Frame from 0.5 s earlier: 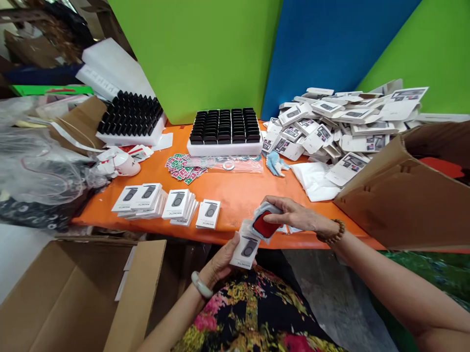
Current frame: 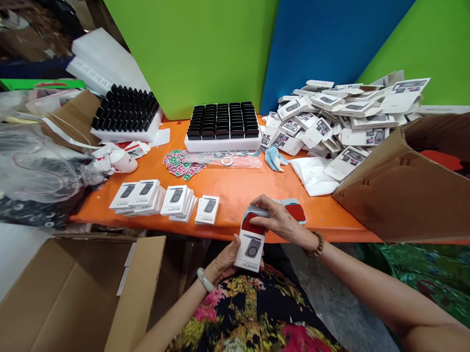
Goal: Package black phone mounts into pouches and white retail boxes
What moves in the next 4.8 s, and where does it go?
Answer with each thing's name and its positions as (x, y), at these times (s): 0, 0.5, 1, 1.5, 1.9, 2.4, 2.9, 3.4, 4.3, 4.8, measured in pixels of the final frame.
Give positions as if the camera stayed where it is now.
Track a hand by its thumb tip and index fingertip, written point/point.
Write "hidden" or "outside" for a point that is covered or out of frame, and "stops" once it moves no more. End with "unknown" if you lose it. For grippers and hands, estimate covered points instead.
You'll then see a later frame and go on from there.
white retail box: (250, 248) (249, 260) (247, 261) (246, 264) (246, 263) (245, 266) (243, 268) (231, 220) (205, 208) (205, 208)
white retail box: hidden hidden hidden hidden hidden hidden hidden hidden (270, 134) (243, 218)
left hand: (237, 234)/(262, 250) (248, 255)/(254, 249) (241, 255)/(244, 246) (239, 252)/(243, 253) (240, 245)/(235, 237) (241, 253)/(240, 253) (239, 251)/(238, 257) (236, 226)/(228, 204) (229, 212)/(224, 195) (255, 222)/(244, 204)
right hand: (250, 221)/(251, 210) (255, 254)/(245, 252) (249, 241)/(254, 245) (250, 260)/(248, 247) (249, 248)/(254, 247) (249, 253)/(250, 256) (248, 254)/(242, 254) (241, 206)/(239, 204) (279, 127)/(281, 123) (258, 209)/(256, 196)

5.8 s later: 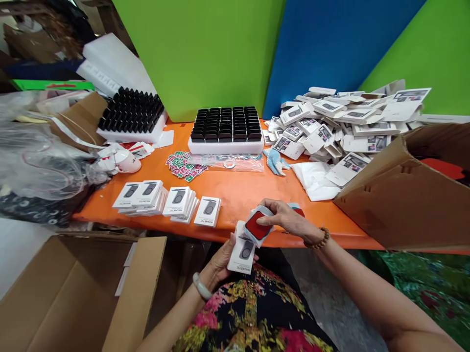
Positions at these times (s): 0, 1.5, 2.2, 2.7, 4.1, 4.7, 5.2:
white retail box: (243, 251) (245, 262) (246, 266) (245, 269) (207, 204) (206, 208) (206, 208)
white retail box: (347, 168) (347, 168) (347, 168) (347, 168) (352, 159) (282, 204) (252, 245)
left hand: (235, 233)/(253, 242) (240, 257)/(236, 242) (243, 247)/(238, 242) (243, 250)/(240, 249) (214, 203)/(207, 192) (268, 231)/(258, 205) (262, 247)/(257, 236)
right hand: (256, 221)/(260, 216) (250, 252)/(248, 241) (251, 249)/(253, 246) (246, 250)/(249, 254) (331, 169)/(325, 167) (291, 188)/(283, 188) (298, 216)/(286, 204)

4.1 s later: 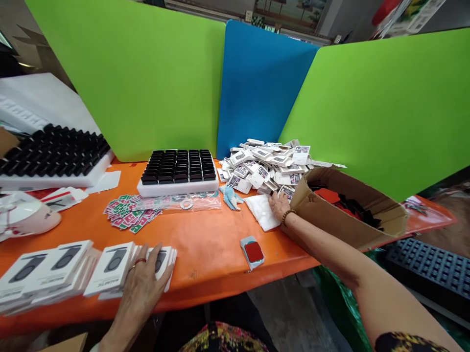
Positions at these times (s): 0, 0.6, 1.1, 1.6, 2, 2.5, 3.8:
white retail box: (158, 262) (156, 272) stops
white retail box: (284, 195) (233, 251) (211, 308) (210, 316) (215, 330) (208, 328) outside
pouched mount with red pad: (253, 252) (253, 252) (253, 254) (236, 259) (223, 292) hidden hidden
left hand: (167, 260)/(159, 245) (227, 283)/(216, 252) (223, 305)/(218, 291) (208, 294)/(224, 303) (212, 320)/(234, 313) (213, 332)/(231, 308) (205, 326)/(193, 312)
right hand: (273, 203)/(270, 201) (241, 230)/(235, 230) (256, 253)/(245, 241) (235, 255)/(235, 243) (219, 290)/(215, 277) (213, 332)/(206, 318) (210, 320)/(215, 296)

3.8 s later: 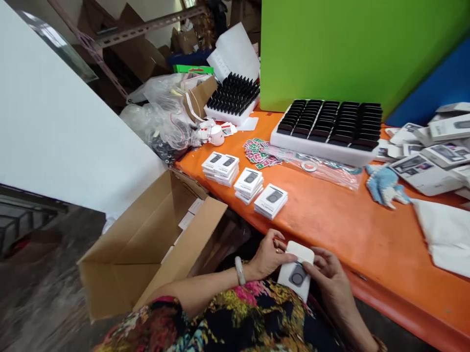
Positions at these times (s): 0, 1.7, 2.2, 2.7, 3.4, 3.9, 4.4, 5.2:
white retail box: (297, 271) (256, 280) (255, 281) (264, 289) (277, 232) (269, 194) hidden hidden
stack of white retail boxes: (270, 203) (270, 203) (270, 203) (270, 203) (270, 203) (268, 198) (285, 201) (294, 202)
left hand: (299, 259)/(286, 242) (261, 261)/(258, 263) (260, 266)/(258, 267) (264, 277)/(262, 271) (251, 234)/(249, 224) (270, 192)/(266, 195) (295, 212)/(269, 191) (297, 201)/(276, 183)

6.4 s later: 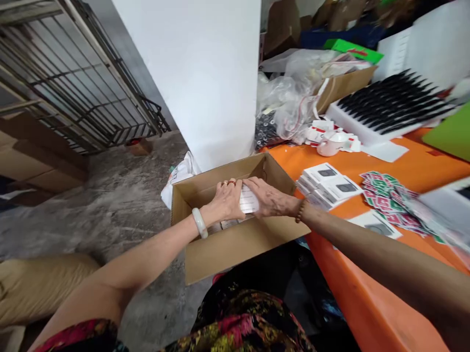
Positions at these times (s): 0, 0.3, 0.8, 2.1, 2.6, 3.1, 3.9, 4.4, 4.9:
stack of white retail boxes: (248, 198) (232, 209) (230, 220) hidden hidden hidden hidden hidden hidden
stack of white retail boxes: (373, 227) (373, 227) (373, 227) (373, 227) (373, 227) (376, 242) (400, 272) (402, 269) (382, 267)
left hand: (243, 216)/(244, 189) (229, 223)/(228, 204) (228, 232)/(226, 217) (251, 208)/(247, 204) (330, 207)/(316, 208) (381, 273)/(354, 228) (404, 312)/(373, 233) (389, 296)/(377, 231) (361, 286)/(368, 238)
right hand: (254, 212)/(239, 185) (238, 219)/(224, 202) (232, 218)/(223, 206) (231, 205)/(226, 197) (427, 207)/(396, 209) (416, 241)/(383, 226) outside/(415, 240) (443, 288)/(421, 244) unknown

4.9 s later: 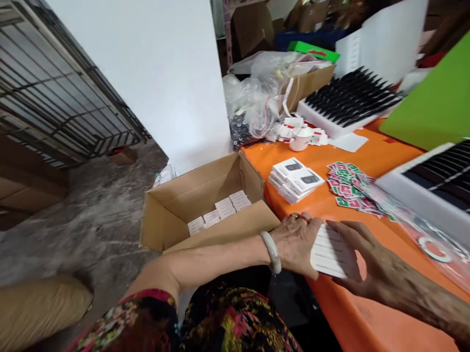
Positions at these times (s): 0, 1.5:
stack of white retail boxes: (334, 252) (212, 221)
left hand: (318, 272)/(324, 227) (210, 227)/(206, 209)

